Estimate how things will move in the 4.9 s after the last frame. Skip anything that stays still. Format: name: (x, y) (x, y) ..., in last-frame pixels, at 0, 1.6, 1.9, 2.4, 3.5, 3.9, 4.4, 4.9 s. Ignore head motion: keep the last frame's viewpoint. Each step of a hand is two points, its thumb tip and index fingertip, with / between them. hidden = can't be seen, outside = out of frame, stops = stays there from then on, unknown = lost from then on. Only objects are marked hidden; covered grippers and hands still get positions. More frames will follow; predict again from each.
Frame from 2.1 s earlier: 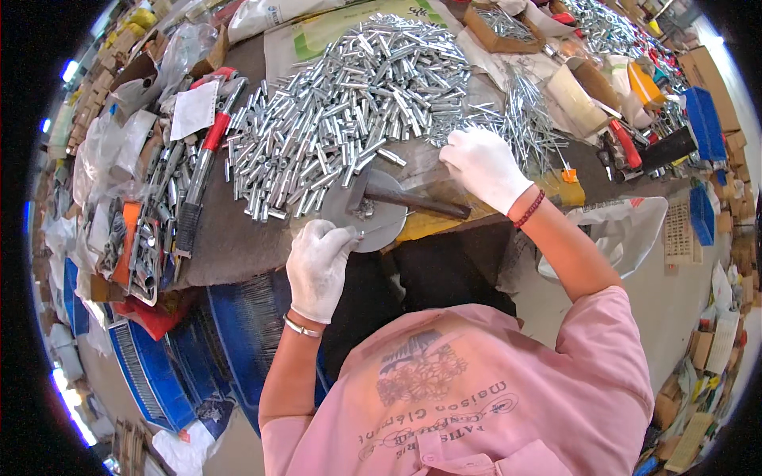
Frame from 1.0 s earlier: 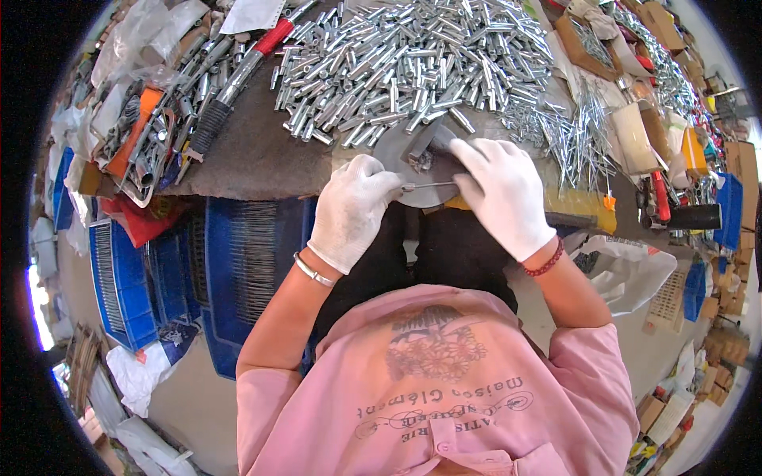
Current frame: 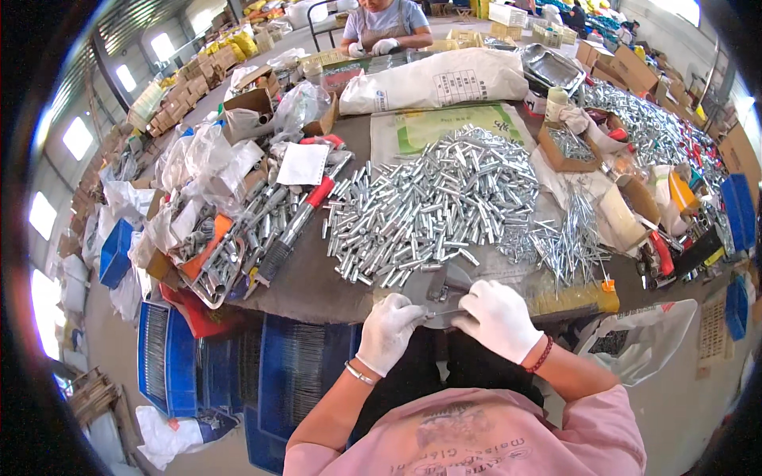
silver socket with thin rod attached: (431, 314) (318, 375) (312, 379) hidden hidden hidden hidden hidden
left hand: (421, 321)/(423, 314) (313, 370)/(302, 367) (308, 371)/(298, 371) (273, 344)/(265, 345) (416, 312)/(426, 305) (417, 314)/(417, 306) (420, 315)/(420, 308) (423, 316)/(422, 310)
right hand: (459, 317)/(469, 311) (480, 284)/(465, 272) (484, 281)/(468, 270) (470, 298)/(455, 289) (556, 256)/(552, 237) (586, 247)/(579, 231) (530, 258)/(524, 242) (523, 273)/(510, 262)

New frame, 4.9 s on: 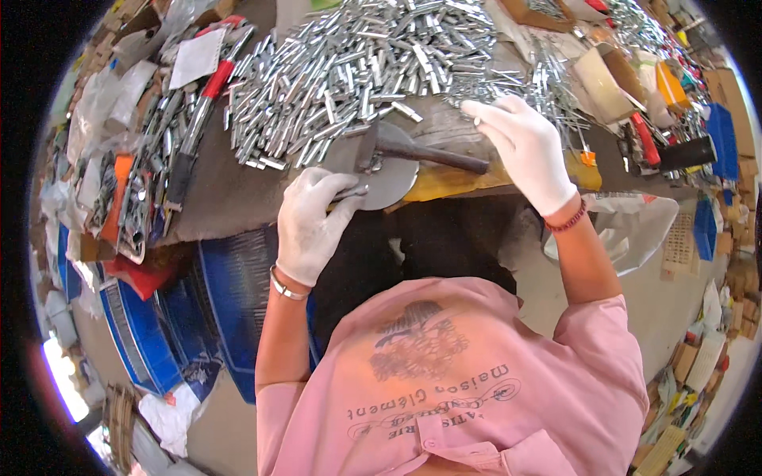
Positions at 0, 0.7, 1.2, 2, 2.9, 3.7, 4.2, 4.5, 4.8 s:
hammer with dark handle: (413, 151) (413, 151) (413, 151) (413, 151) (413, 151) (413, 151) (413, 151) (406, 145) (415, 170)
thin metal rod: hidden (380, 185) (379, 185) (397, 183) (391, 187) hidden hidden (400, 181) (394, 184)
right hand: (483, 132)/(465, 117) (399, 182)/(395, 182) (393, 179)/(392, 179) (478, 118)/(473, 115) (470, 116)/(467, 115) (383, 178)/(345, 152) (373, 189)/(331, 170) (435, 158)/(414, 131) (440, 195)/(401, 174)

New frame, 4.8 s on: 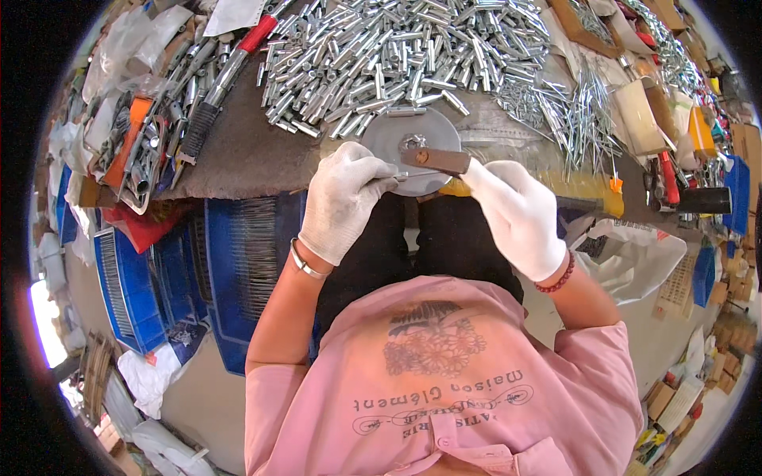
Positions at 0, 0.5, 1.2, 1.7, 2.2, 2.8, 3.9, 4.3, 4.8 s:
hammer with dark handle: (458, 163) (438, 147) stops
silver metal socket: (396, 176) (394, 178) (384, 181) (265, 251) hidden hidden hidden hidden hidden
thin metal rod: (429, 174) (431, 180) (405, 220) (294, 261) hidden hidden hidden hidden hidden
left hand: (390, 186)/(388, 178) (389, 187)/(389, 178) (385, 203)/(365, 167) (273, 253)/(265, 246) (263, 259)/(256, 258) (267, 159)/(267, 147) (383, 174)/(391, 160) (384, 177)/(386, 170) (386, 182)/(387, 173)
right hand: (477, 194)/(446, 164) (455, 183)/(451, 163) (410, 245)/(408, 230) (464, 173)/(447, 151) (465, 177)/(448, 156) (431, 201)/(417, 190) (451, 179)/(449, 176) (445, 175)/(444, 173) (442, 181)/(438, 176)

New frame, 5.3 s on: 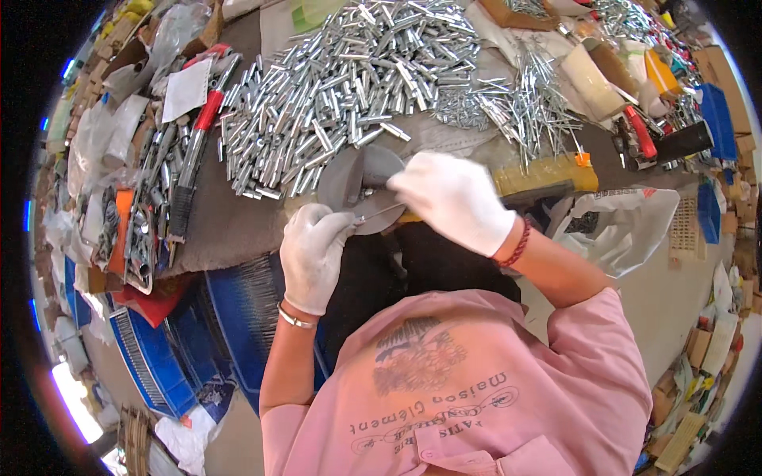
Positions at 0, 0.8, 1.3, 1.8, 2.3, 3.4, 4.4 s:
hammer with dark handle: (381, 180) (381, 180) (381, 180) (381, 180) hidden (376, 167) (384, 196)
left hand: (350, 229)/(349, 220) (351, 229)/(351, 221) (353, 228)/(356, 219) (357, 226)/(355, 217) (361, 221)/(361, 209) (362, 217)/(361, 214) (355, 227)/(352, 217)
right hand: (415, 189)/(406, 183) (478, 131)/(476, 128) (414, 171)/(401, 166) (365, 221)/(332, 195) (367, 213)/(332, 197) (405, 180)/(380, 160) (427, 216)/(381, 198)

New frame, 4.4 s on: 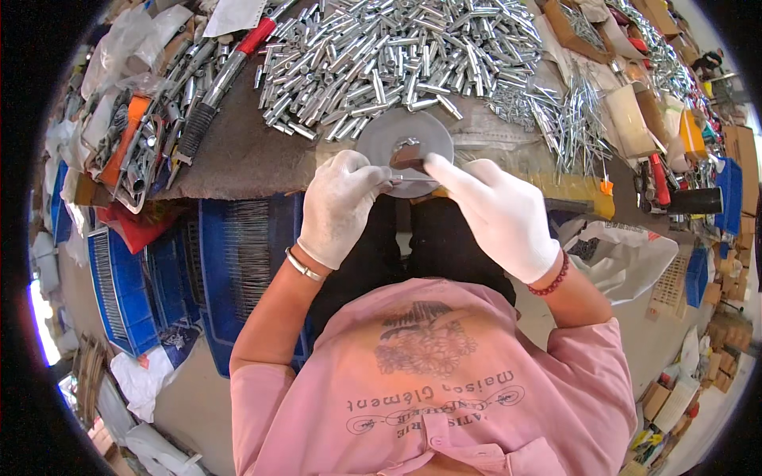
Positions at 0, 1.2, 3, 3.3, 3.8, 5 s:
hammer with dark handle: (429, 164) (440, 141) stops
thin metal rod: (418, 180) (419, 200) hidden hidden hidden hidden
left hand: (382, 189)/(383, 179) (383, 186)/(384, 171) (255, 268)/(248, 265) (251, 270)/(244, 270) (298, 153)/(296, 143) (383, 177)/(383, 172)
right hand: (466, 195)/(429, 164) (426, 209)/(427, 205) (460, 171)/(445, 153) (456, 179)/(438, 163) (438, 193)/(420, 186) (501, 143)/(494, 134)

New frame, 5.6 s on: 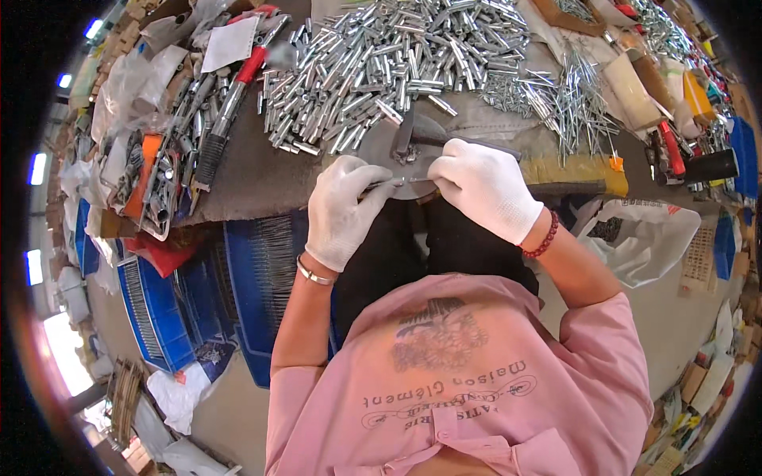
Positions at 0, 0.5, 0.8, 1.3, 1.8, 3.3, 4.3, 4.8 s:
hammer with dark handle: (438, 140) (438, 140) (438, 140) (438, 140) (438, 140) (426, 132) (433, 171) (434, 148)
right hand: (441, 178)/(440, 178) (435, 175)/(433, 173) (431, 173)/(430, 174) (502, 120)/(501, 118) (504, 113)/(504, 116) (452, 159)/(436, 140) (473, 193)/(439, 171) (451, 183)/(448, 171)

